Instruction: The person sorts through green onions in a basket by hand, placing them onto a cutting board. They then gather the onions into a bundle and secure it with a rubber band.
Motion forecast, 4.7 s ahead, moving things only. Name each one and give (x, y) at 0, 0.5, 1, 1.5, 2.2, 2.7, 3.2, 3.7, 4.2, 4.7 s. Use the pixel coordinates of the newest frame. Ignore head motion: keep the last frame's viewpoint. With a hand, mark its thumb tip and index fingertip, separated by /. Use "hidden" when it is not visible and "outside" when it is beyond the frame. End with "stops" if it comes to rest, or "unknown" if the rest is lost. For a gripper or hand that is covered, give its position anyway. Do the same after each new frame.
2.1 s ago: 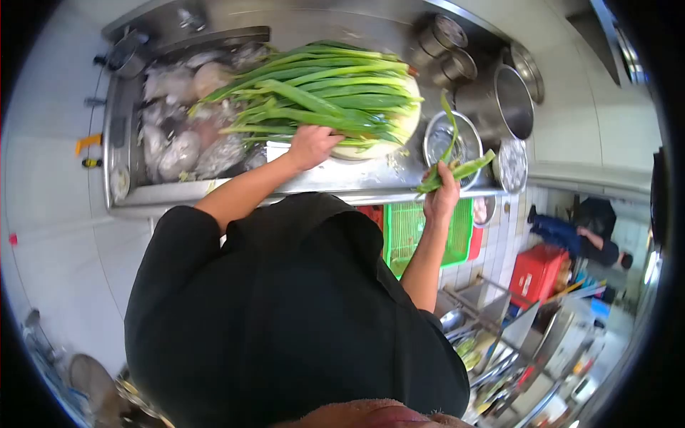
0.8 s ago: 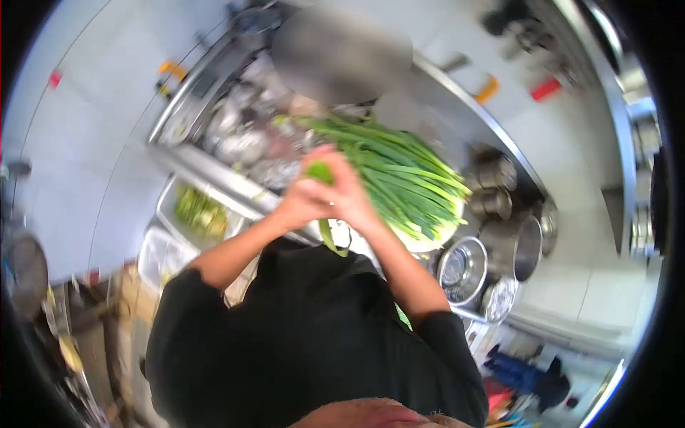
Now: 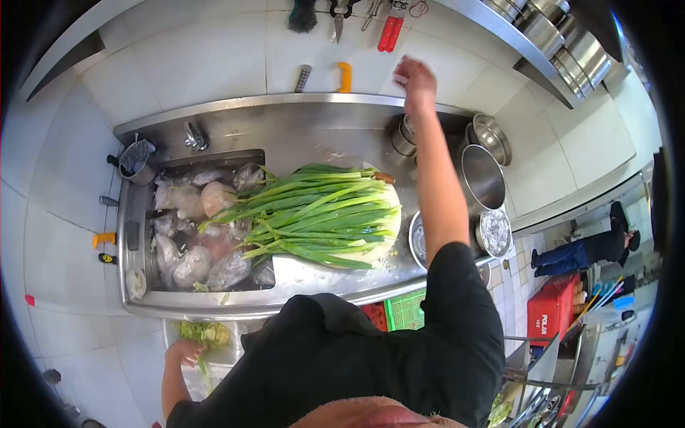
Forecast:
bunch of green onions: (319, 214) (319, 214) (319, 214) (323, 215) (322, 219) (320, 222) (323, 218) (324, 219) (327, 225) (325, 235)
wooden-handled knife: (377, 175) (377, 175) (377, 175) (378, 173) (381, 161) (384, 170) stops
red rubber band: hidden hidden hidden hidden hidden hidden hidden hidden (352, 281) (348, 267)

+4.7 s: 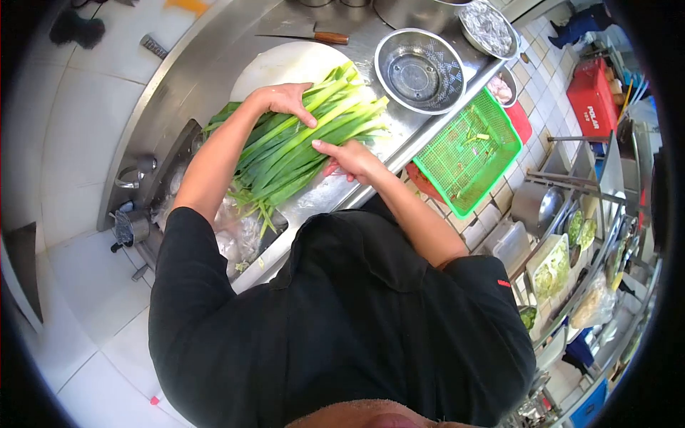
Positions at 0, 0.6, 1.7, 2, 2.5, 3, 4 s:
bunch of green onions: (300, 141) (292, 127) (297, 119) (292, 119) (293, 133) (289, 129) (290, 124)
red rubber band: (327, 170) hidden (350, 156) (318, 144) (340, 162) (324, 157) hidden
left hand: (312, 128)/(316, 95) (312, 117)/(325, 88) (318, 112)/(314, 72) (311, 131)/(310, 71) (314, 129)/(304, 69) (315, 137)/(302, 67) (317, 137)/(310, 82)
right hand: (314, 148)/(323, 158) (307, 126)/(311, 120) (344, 125)/(339, 133) (310, 117)/(308, 115) (329, 140)/(327, 142) (320, 129)/(313, 140) (395, 100)/(391, 99)

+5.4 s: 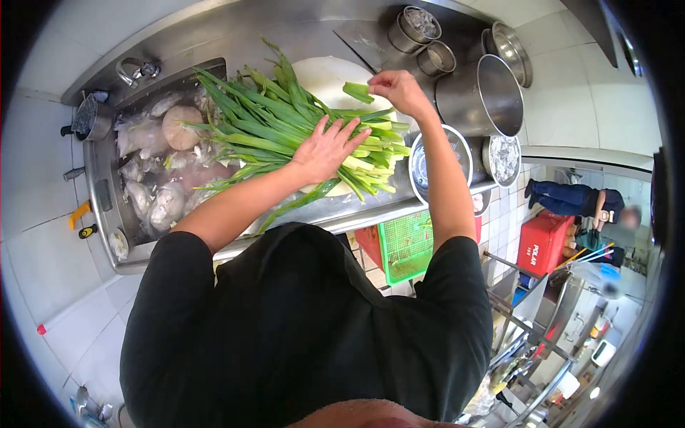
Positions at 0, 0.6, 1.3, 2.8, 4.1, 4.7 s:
bunch of green onions: (300, 134) (292, 137) (298, 135) (315, 139) (308, 138) (329, 141)
small green onion leaf piece: (359, 92) (338, 78) (353, 108) (387, 119) hidden hidden
left hand: (338, 170)/(366, 128) (340, 172)/(366, 128) (336, 174)/(363, 125) (344, 168)/(369, 113) (349, 156)/(353, 132) (355, 155)/(373, 105)
right hand: (371, 87)/(372, 81) (351, 70)/(356, 65) (359, 107)/(360, 103) (397, 125)/(398, 121) (156, 266)/(142, 231) (425, 188)/(408, 184)

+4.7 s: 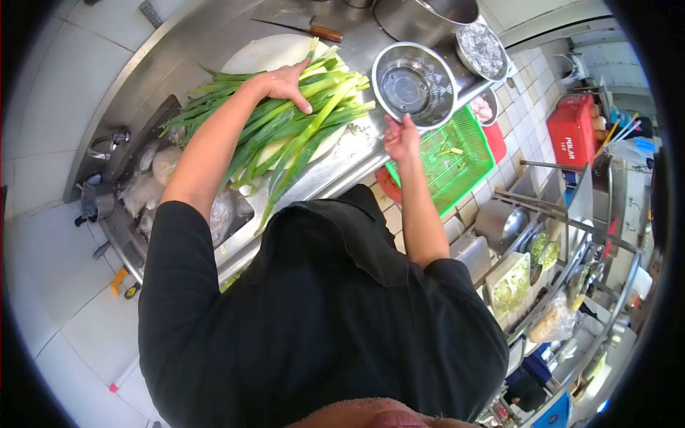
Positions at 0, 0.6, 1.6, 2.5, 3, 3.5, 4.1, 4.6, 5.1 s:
bunch of green onions: (278, 112) (283, 114) (290, 115) (283, 111) (282, 114) (286, 115) (285, 118) (294, 117) (300, 123)
red rubber band: hidden hidden (346, 153) hidden hidden (389, 122) hidden hidden hidden
left hand: (305, 112)/(305, 60) (319, 123)/(321, 65) (325, 142)/(338, 81) (325, 135)/(343, 91) (334, 136)/(340, 87) (333, 136)/(340, 95) (337, 133)/(341, 90) (335, 126)/(339, 74) (344, 123)/(357, 99)
right hand: (406, 112)/(387, 116) (320, 126)/(320, 133) (323, 147)/(315, 143) (360, 37)/(359, 32) (340, 107)/(346, 103) (367, 111)/(354, 122) (315, 150)/(330, 157) (335, 134)/(343, 113) (329, 130)/(338, 112)

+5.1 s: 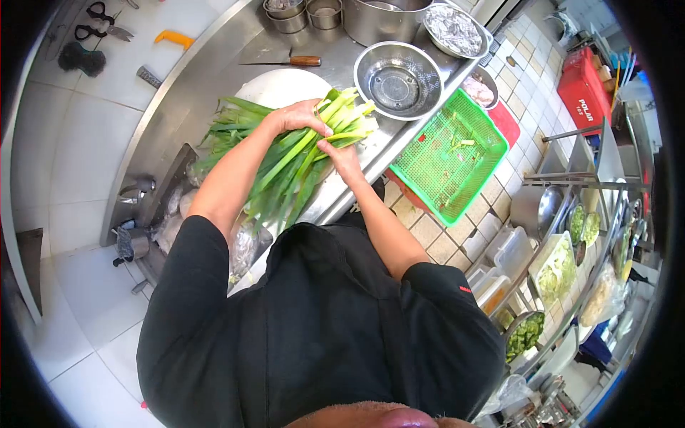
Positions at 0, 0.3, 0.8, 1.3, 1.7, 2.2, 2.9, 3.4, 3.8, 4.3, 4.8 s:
bunch of green onions: (291, 144) (305, 144) (276, 161) (283, 168) (284, 172) (243, 161) (265, 157) (259, 155) stops
red rubber band: hidden hidden hidden (240, 170) (181, 156) (181, 156) (181, 156) (229, 127) (235, 123) (251, 127) (271, 121)
left hand: (328, 135)/(339, 111) (320, 126)/(337, 107) (286, 111)/(290, 113) (259, 167)/(295, 148) (259, 178)/(287, 152) (227, 139)/(242, 124) (281, 137)/(253, 100) (286, 132)/(261, 107) (271, 123)/(268, 118) (277, 122)/(269, 116) (247, 144)/(220, 135)
right hand: (319, 145)/(326, 128) (327, 133)/(332, 110) (305, 123)/(294, 120) (346, 108)/(303, 109) (325, 102)/(299, 124) (289, 116)/(273, 113) (295, 157)/(305, 149) (297, 106)/(301, 103) (292, 105)/(296, 108) (291, 124)/(294, 120) (284, 162)/(299, 152)

